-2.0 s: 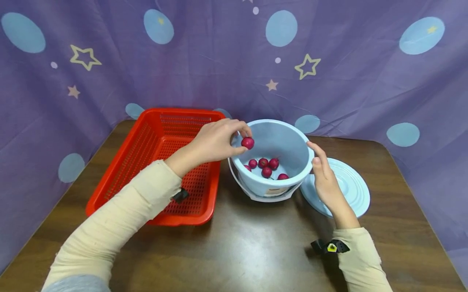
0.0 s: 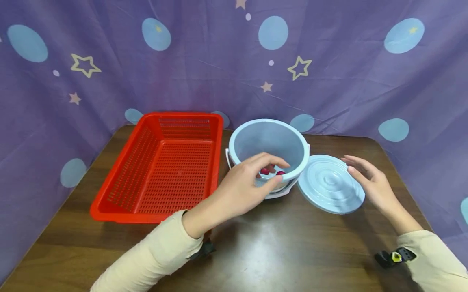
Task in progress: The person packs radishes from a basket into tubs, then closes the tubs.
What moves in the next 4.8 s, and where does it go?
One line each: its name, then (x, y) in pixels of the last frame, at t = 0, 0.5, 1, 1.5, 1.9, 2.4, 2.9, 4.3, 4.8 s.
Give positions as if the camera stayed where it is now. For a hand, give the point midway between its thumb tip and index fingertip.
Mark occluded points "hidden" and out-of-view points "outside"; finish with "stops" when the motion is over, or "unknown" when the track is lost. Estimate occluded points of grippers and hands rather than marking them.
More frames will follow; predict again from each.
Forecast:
light blue round lid: (331, 184) (331, 184) (331, 184) (331, 184) (332, 183) (332, 183) (345, 182) (377, 166) (350, 153)
left hand: (279, 173) (306, 211) (320, 205) (309, 192) (310, 192) (308, 187) (310, 184) (330, 168) (303, 153)
right hand: (342, 162) (355, 168) (355, 176) (347, 174) (349, 173) (350, 172) (367, 172) (422, 161) (394, 147)

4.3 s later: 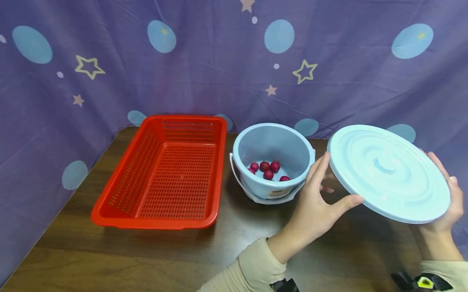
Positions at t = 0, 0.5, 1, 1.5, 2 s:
light blue round lid: (388, 172) (360, 157) (313, 139) (280, 143) hidden
left hand: (338, 173) (310, 158) (264, 138) (236, 143) unknown
right hand: (434, 168) (405, 152) (358, 134) (320, 138) unknown

